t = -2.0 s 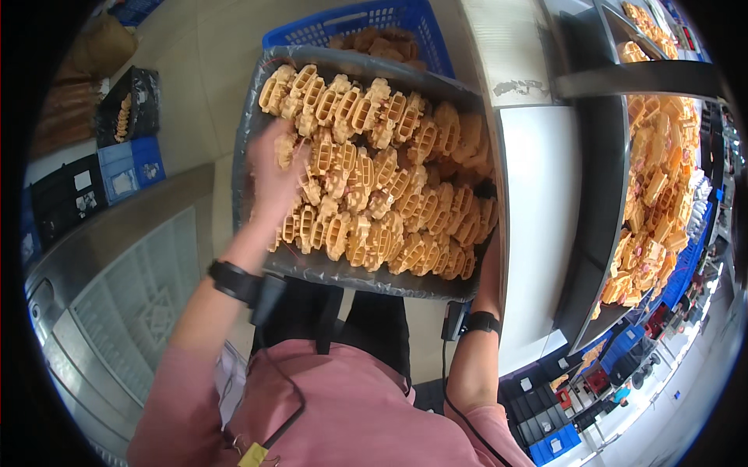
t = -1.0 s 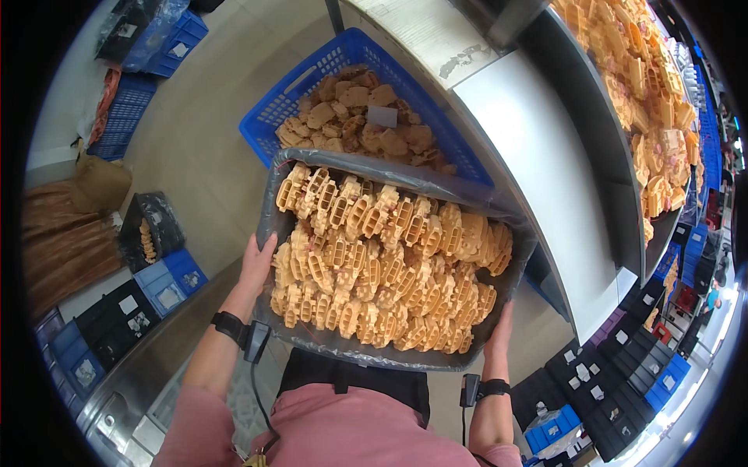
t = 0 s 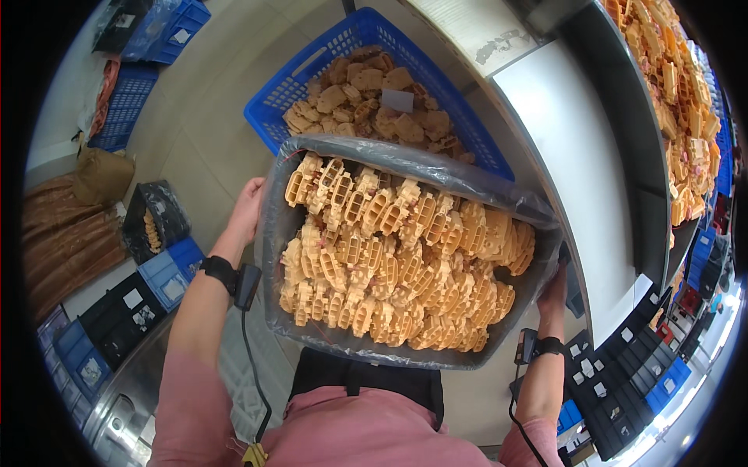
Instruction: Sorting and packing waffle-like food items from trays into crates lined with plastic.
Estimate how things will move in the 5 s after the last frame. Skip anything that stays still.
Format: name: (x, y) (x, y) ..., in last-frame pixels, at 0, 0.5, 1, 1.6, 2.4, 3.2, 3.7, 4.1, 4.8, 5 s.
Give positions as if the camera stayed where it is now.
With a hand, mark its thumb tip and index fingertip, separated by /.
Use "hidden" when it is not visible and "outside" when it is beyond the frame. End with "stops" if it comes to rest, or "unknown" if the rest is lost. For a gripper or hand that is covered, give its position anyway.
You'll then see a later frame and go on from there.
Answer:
clear plastic crate liner: (403, 252) (403, 250) (403, 247) (404, 247) (393, 261) (400, 261) (404, 266) (395, 342) (406, 297) (406, 302)
left hand: (269, 182)/(273, 183) (283, 152)/(288, 156) (285, 136)/(292, 134) (278, 169)/(277, 150) (230, 259)/(229, 251) (252, 278)/(270, 275) (256, 286)/(260, 282) (219, 311)/(227, 301) (274, 307)/(270, 274) (243, 292)/(224, 255)
right hand: (559, 263)/(548, 255) (557, 250)/(555, 246) (567, 240)/(567, 232) (568, 250)/(577, 246) (558, 329)/(560, 327) (535, 371)/(537, 353) (478, 372)/(476, 367) (520, 388)/(509, 374) (477, 401)/(480, 382) (516, 363)/(547, 347)

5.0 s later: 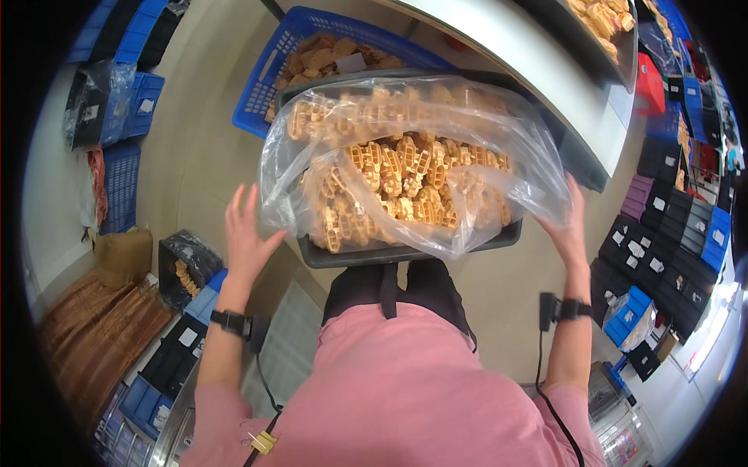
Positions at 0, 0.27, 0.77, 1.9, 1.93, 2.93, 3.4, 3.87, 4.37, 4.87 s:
dark gray crate packed with waffle-like pieces: (403, 167) (403, 167) (403, 167) (386, 165) (389, 162) (464, 248) (566, 344) (599, 378) (630, 362) (642, 351)
clear plastic crate liner: (409, 163) (410, 152) (414, 156) (389, 160) (394, 161) (472, 258) (573, 355) (606, 384) (634, 366) (646, 355)
left hand: (277, 225)/(253, 188) (370, 166)/(370, 159) (399, 180)/(398, 164) (266, 171)/(257, 169) (273, 170)/(270, 169) (407, 180)/(394, 166) (613, 286)/(606, 281) (643, 339)/(639, 336) (655, 332)/(653, 329) (651, 337)/(649, 333)
right hand: (544, 208)/(562, 178) (439, 176)/(426, 161) (399, 256)/(407, 223) (493, 153)/(511, 146) (497, 152)/(517, 146) (512, 301)/(504, 297) (558, 394)/(550, 387) (567, 427)/(562, 424) (610, 403)/(607, 402) (644, 370)/(642, 369)

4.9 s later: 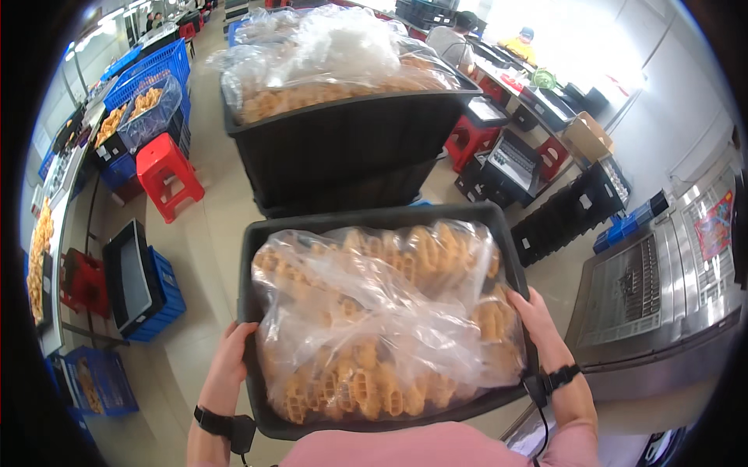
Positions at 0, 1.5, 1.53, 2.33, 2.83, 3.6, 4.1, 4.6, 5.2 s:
dark gray crate packed with waffle-like pieces: (388, 321) (394, 278) (395, 279) (390, 276) (402, 275) (405, 279) (408, 273) (403, 258) (403, 258)
clear plastic crate liner: (388, 318) (383, 281) (383, 282) (383, 280) (421, 269) (421, 267) (434, 270) (397, 264) (397, 264)
left hand: (253, 326)/(256, 322) (351, 368)/(326, 347) (350, 367)/(326, 346) (337, 360)/(318, 345) (321, 362)/(308, 356) (288, 352)/(274, 343) (313, 352)/(304, 344) outside outside
right hand: (512, 293)/(510, 296) (496, 223)/(494, 220) (497, 226)/(495, 223) (512, 233)/(508, 233) (502, 259)/(498, 256) (509, 255)/(496, 252) (510, 256)/(500, 254) (428, 414)/(428, 412) (277, 387)/(286, 386)

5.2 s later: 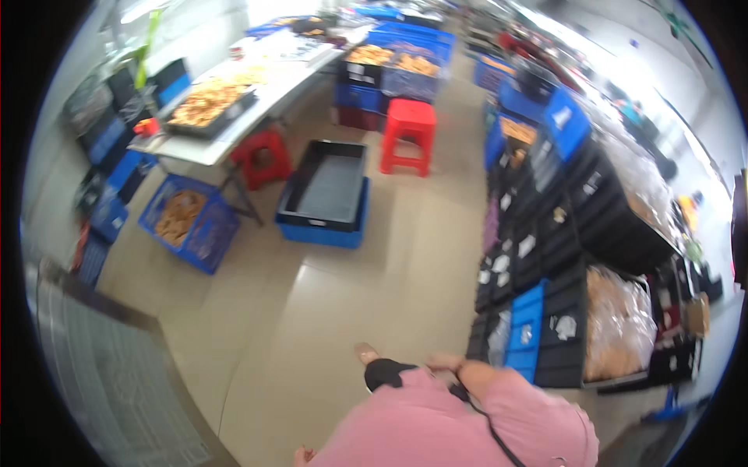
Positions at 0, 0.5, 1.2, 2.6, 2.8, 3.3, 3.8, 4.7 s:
left hand: (246, 442)/(247, 439) (201, 389)/(205, 387) (207, 290)/(212, 290) (98, 273)/(100, 277) (97, 278)/(99, 283) (82, 236)/(82, 238) (78, 234)/(78, 235) (95, 214)/(95, 210)
right hand: (428, 363)/(434, 368) (298, 267)/(299, 268) (344, 332)/(349, 339) (155, 208)/(158, 209) (126, 202)/(129, 205) (137, 195)/(141, 198) (88, 115)/(90, 113) (103, 199)/(104, 204)

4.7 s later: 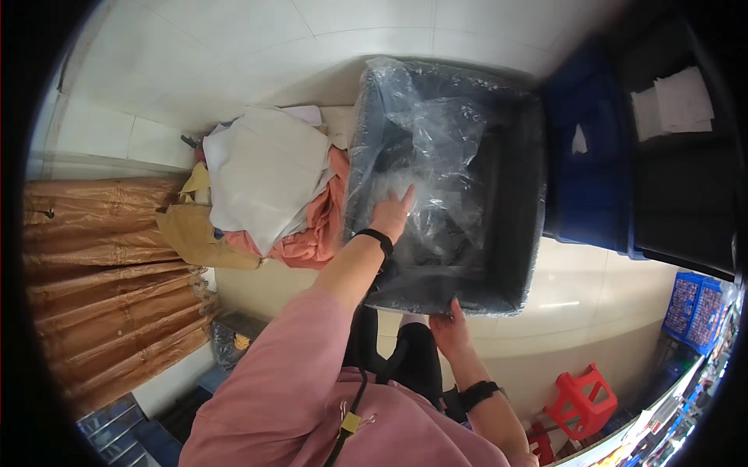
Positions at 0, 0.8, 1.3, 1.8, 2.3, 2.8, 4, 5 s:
empty dark crate lined with plastic: (450, 189) (453, 240) (439, 271) (422, 322) (417, 384) (395, 460) outside outside
crumpled clear plastic bag: (430, 158) (306, 78) (370, 75) (398, 89) (400, 100) (513, 260) stops
left hand: (397, 220)/(410, 192) (222, 134)/(237, 129) (266, 96)/(288, 92) (277, 96)/(297, 94) (287, 103)/(301, 97) (364, 237)/(372, 208) (467, 454)/(469, 448) outside/(441, 463)
right hand: (455, 301)/(442, 301) (501, 359)/(501, 342) (481, 400)/(484, 379) (444, 462)/(450, 440) outside outside outside outside

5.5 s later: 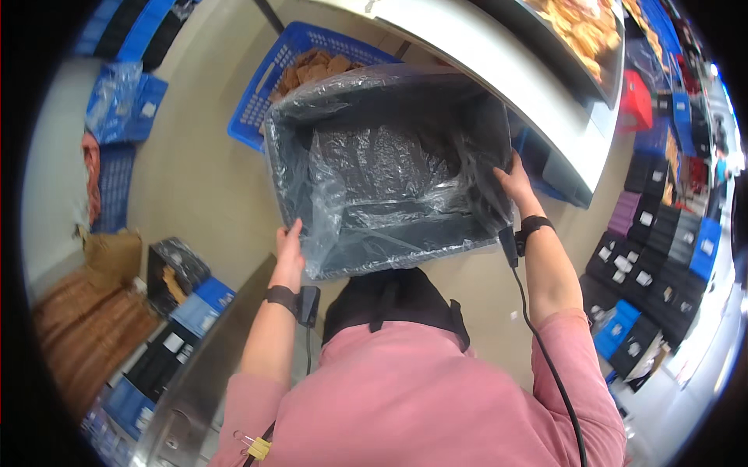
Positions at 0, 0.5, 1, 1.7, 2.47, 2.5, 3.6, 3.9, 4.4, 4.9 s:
black tray heaped with waffle-like pieces: (575, 33) (575, 33) outside (569, 24) (571, 46) (573, 46) (565, 45) stops
tan waffle-like piece: hidden hidden hidden hidden hidden hidden (604, 46) (573, 140) (555, 211) (476, 206)
tan waffle-like piece: hidden hidden hidden hidden hidden hidden (637, 70) (640, 87) (609, 129) (502, 186)
left hand: (299, 220)/(291, 226) (311, 192)/(280, 181) (545, 86)/(537, 51) (535, 92)/(551, 48) (566, 127)/(568, 99) (567, 128)/(569, 99) (608, 61)/(598, 41) (583, 157)/(563, 131) (525, 213)/(550, 179) (444, 204)/(466, 167)
right hand: (496, 171)/(513, 151) (567, 116)/(561, 104) (580, 73)/(589, 57) (593, 161)/(597, 146) (631, 162)/(632, 148) (633, 162)/(632, 145) (645, 87)/(648, 70) (651, 104)/(649, 73) (615, 162)/(617, 108) (520, 222)/(519, 170)

